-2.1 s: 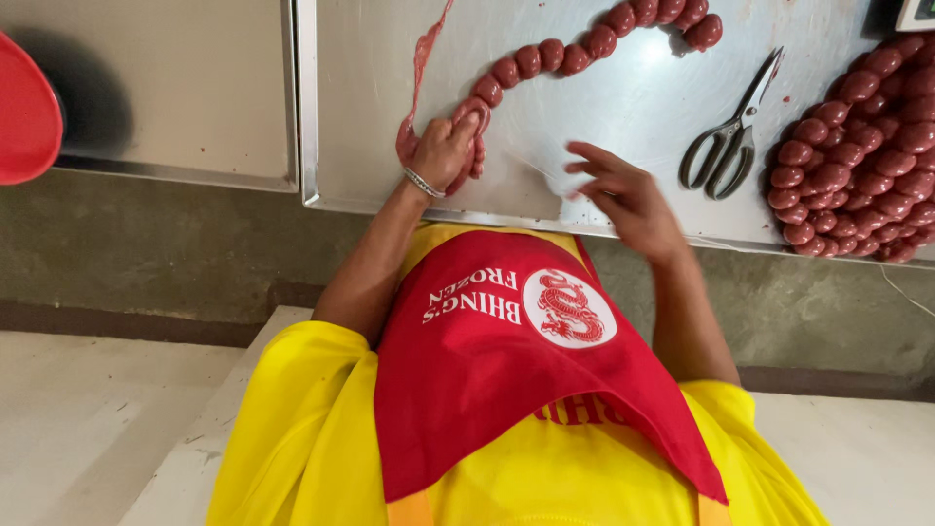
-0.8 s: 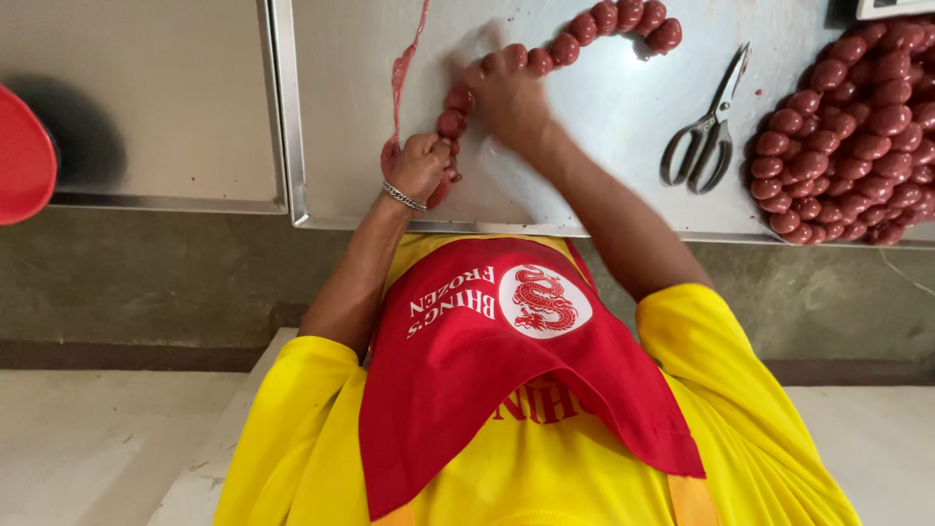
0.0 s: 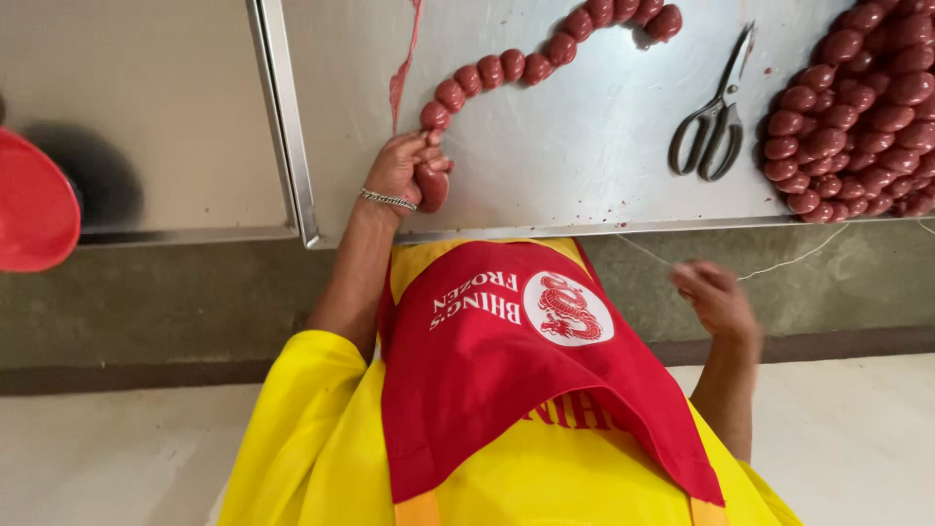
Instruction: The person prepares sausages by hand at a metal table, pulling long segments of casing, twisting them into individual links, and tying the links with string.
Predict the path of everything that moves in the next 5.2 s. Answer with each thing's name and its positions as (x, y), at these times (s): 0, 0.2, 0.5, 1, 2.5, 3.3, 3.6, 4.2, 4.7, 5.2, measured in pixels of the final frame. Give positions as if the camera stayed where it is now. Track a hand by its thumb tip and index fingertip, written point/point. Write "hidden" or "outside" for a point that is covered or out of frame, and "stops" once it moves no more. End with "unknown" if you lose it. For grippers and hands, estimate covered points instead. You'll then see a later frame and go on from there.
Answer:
black-handled scissors: (722, 104) (722, 104) (722, 104) (722, 104) (722, 104) (731, 129) (693, 142) (536, 198) (535, 179) (690, 140)
long chain of sausage links: (538, 67) (540, 70) (542, 55) (543, 54) (543, 63) (538, 59) (526, 51) stops
thin white string: (657, 259) (759, 245) (907, 240) (664, 222) (628, 301) (495, 187) (491, 181) (481, 192) (472, 191) (455, 209)
left hand: (435, 136)/(435, 142) (433, 131)/(443, 147) (460, 150)/(468, 173) (459, 114)/(486, 145) (432, 104)/(442, 114) (441, 129)/(453, 129) (442, 138)/(455, 129) (439, 150)/(455, 154) (422, 152)/(432, 168) (415, 155)/(430, 161)
right hand: (675, 285)/(665, 293) (707, 248)/(701, 255) (673, 66)/outside (518, 186)/(463, 159) (682, 339)/(683, 346) (687, 169)/(718, 162) (647, 188)/(653, 161) (549, 231)/(542, 213) (542, 205)/(554, 194) (656, 150)/(683, 140)

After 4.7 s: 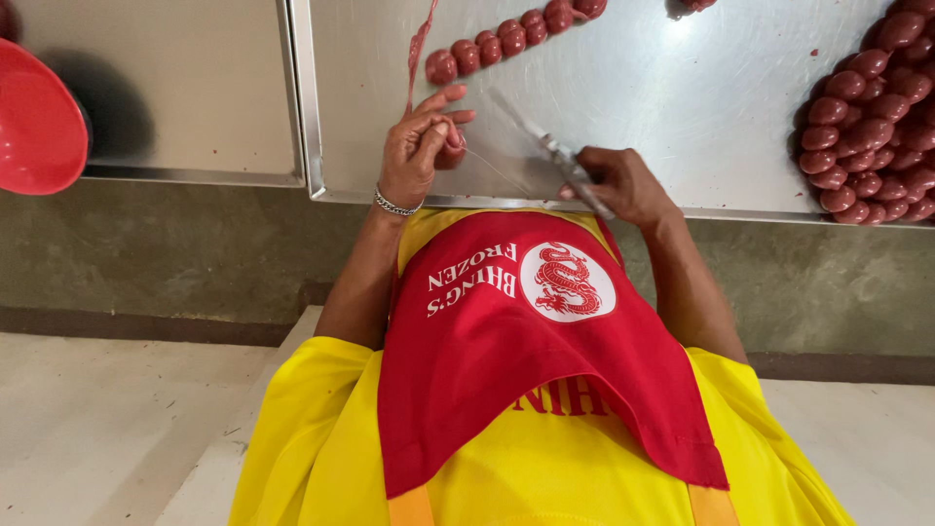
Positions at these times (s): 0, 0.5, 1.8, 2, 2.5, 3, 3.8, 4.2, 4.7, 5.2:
black-handled scissors: (560, 156) (726, 124) stops
short sausage piece: (450, 149) (441, 150) (429, 150) (432, 149) (455, 155) (481, 127) (468, 139) (470, 135) (483, 142) (484, 132)
thin white string: (494, 168) (474, 187) (468, 202) (476, 202) (498, 192) (757, 180) (536, 179) (532, 136) (650, 187) (531, 150)
left hand: (444, 124)/(453, 143) (437, 127)/(452, 135) (462, 144)/(472, 151) (461, 143)/(472, 151) (459, 132)/(472, 137) (488, 122)/(502, 129) (532, 150)/(532, 140) (513, 134)/(524, 114) (491, 115)/(500, 124) (540, 148)/(543, 119)
right hand: (566, 188)/(579, 178) (692, 137)/(722, 128) unknown

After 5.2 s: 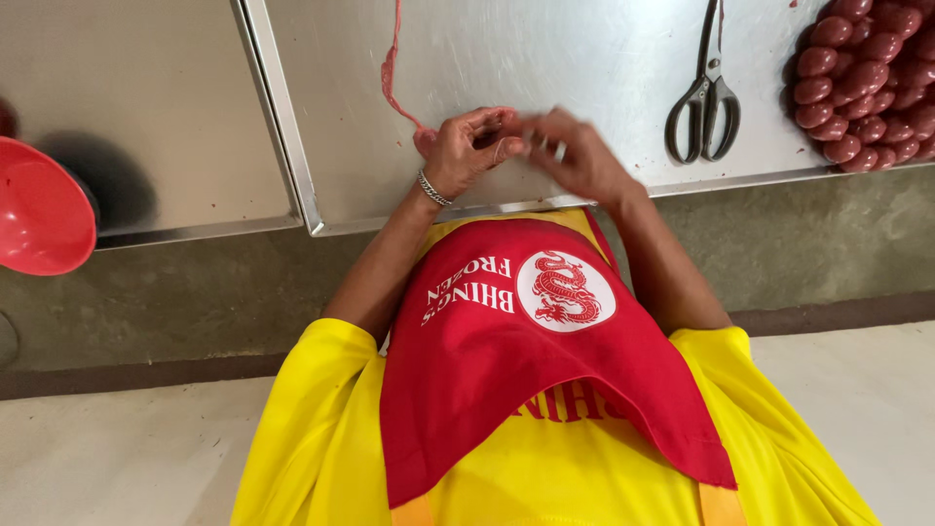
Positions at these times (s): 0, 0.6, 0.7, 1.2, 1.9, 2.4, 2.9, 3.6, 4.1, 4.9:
short sausage piece: (460, 140) (466, 150) (468, 151) (457, 145) (472, 165) (476, 147) (487, 128) (496, 144) (521, 131) (507, 120)
thin white string: (508, 149) (534, 143) (550, 148) (617, 144) (655, 200) (672, 160) (533, 96) (664, 226) (646, 235) (565, 169)
left hand: (518, 145)/(516, 115) (504, 147)/(511, 146) (500, 142)/(505, 146) (507, 148)/(508, 122) (480, 196)/(444, 168) (495, 161)/(482, 132) (501, 121)/(509, 127) (505, 123)/(513, 142) (513, 122)/(536, 116) (515, 110)/(517, 143)
right hand: (518, 150)/(512, 132) (549, 129)/(547, 137) (568, 139)/(570, 137) (688, 142)/(684, 151) (777, 203)/(775, 188) (662, 165)/(676, 128) (551, 107)/(535, 40) (624, 253)/(622, 248) (671, 236)/(660, 238) (618, 183)/(600, 169)

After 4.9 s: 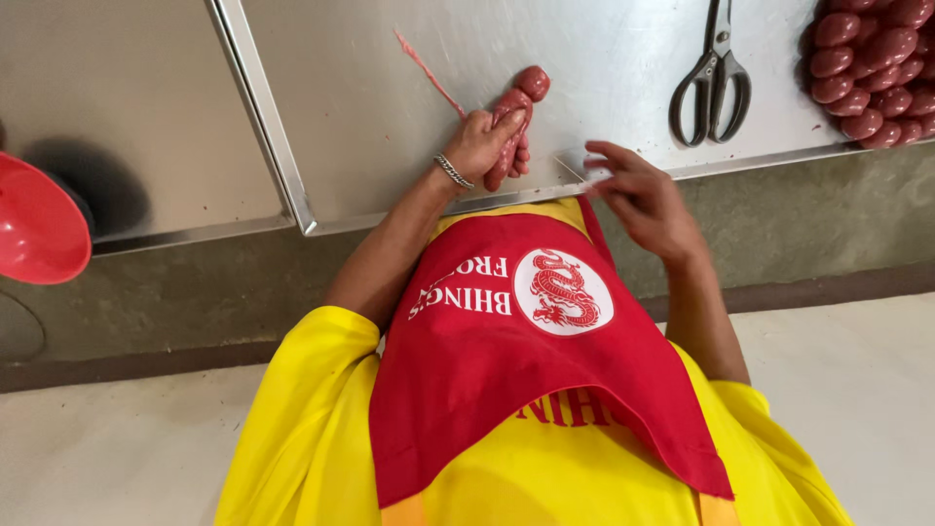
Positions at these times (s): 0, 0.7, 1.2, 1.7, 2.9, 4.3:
short sausage piece: (511, 120) (519, 109) (518, 112) (521, 114) (523, 82) (512, 77)
thin white string: (573, 172) (716, 213) (620, 191) (697, 223) (644, 171) (675, 192)
left hand: (520, 110)/(522, 143) (502, 107)/(524, 114) (514, 120)/(520, 136) (510, 117)/(522, 130) (515, 95)/(510, 134) (483, 112)/(490, 125)
right hand: (629, 185)/(609, 172) (662, 233)/(657, 239) (529, 176)/(502, 132) (648, 241)/(642, 237) (680, 208)/(680, 194) (552, 172)/(528, 140)

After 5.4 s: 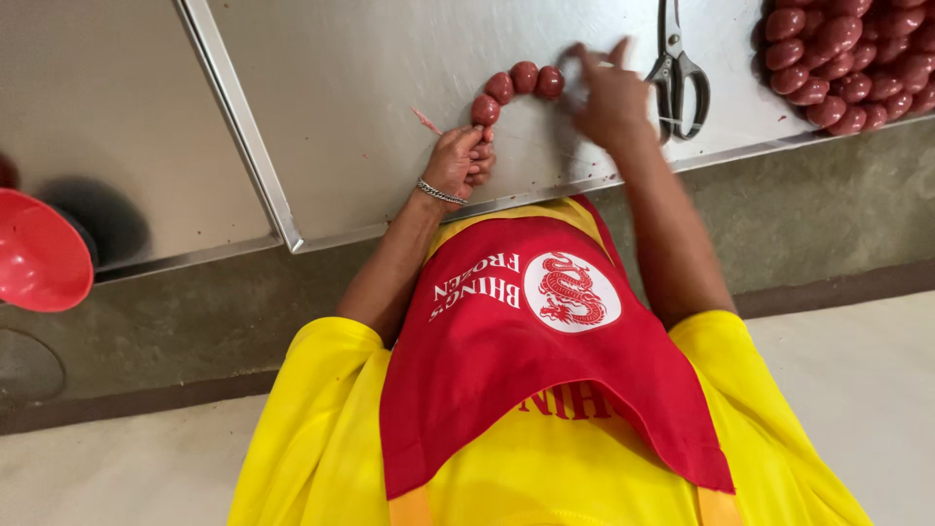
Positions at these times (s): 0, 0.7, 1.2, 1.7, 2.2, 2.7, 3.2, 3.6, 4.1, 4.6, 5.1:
black-handled scissors: (673, 58) (673, 58) (673, 58) (673, 58) (608, 85) (605, 115) (531, 139) (531, 138) (570, 119) (640, 62) (640, 62)
short sausage piece: (510, 83) (487, 74) (482, 75) (499, 79) (454, 70) (469, 66) (475, 67) (483, 70) (478, 64) (477, 64) (467, 55)
thin white string: (666, 120) (647, 217) (668, 226) (630, 241) (529, 165) (515, 159) (488, 163) (485, 170) hidden hidden hidden
left hand: (481, 128)/(485, 141) (459, 116)/(461, 125) (442, 107)/(459, 121) (476, 123)/(468, 122) (424, 96)/(426, 100) (442, 112)/(443, 111) (452, 120)/(455, 112) (458, 124)/(451, 129) (461, 121)/(449, 126) (472, 98)/(462, 102) (449, 70)/(445, 76)
right hand: (582, 117)/(580, 53) (657, 232)/(645, 226) (717, 233)/(705, 242) (675, 224)/(695, 216) (643, 121)/(671, 100) (604, 147)/(628, 136) (543, 170)/(560, 136) (540, 165)/(556, 137) (567, 142)/(583, 133) (533, 134)/(548, 100) (463, 174)/(453, 150)

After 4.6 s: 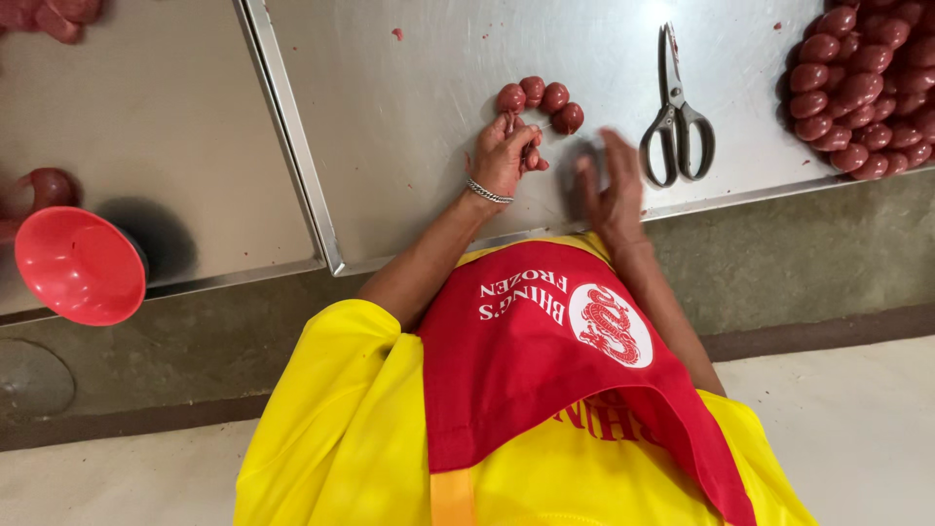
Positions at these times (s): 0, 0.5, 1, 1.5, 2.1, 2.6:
short sausage piece: (542, 95) (532, 87) (521, 85) (457, 143) hidden hidden
thin white string: hidden hidden (662, 74) (664, 95) hidden hidden
strip of empty pink casing: hidden hidden hidden (480, 138) outside (646, 79)
left hand: (534, 126)/(524, 130) (513, 99)/(508, 105) (496, 105)/(494, 132) (464, 126)/(460, 148) outside outside
right hand: (590, 162)/(606, 131) (527, 198)/(516, 174) (581, 87)/(596, 30) (498, 156)/(498, 165) (618, 79)/(604, 104) (670, 72)/(653, 95)

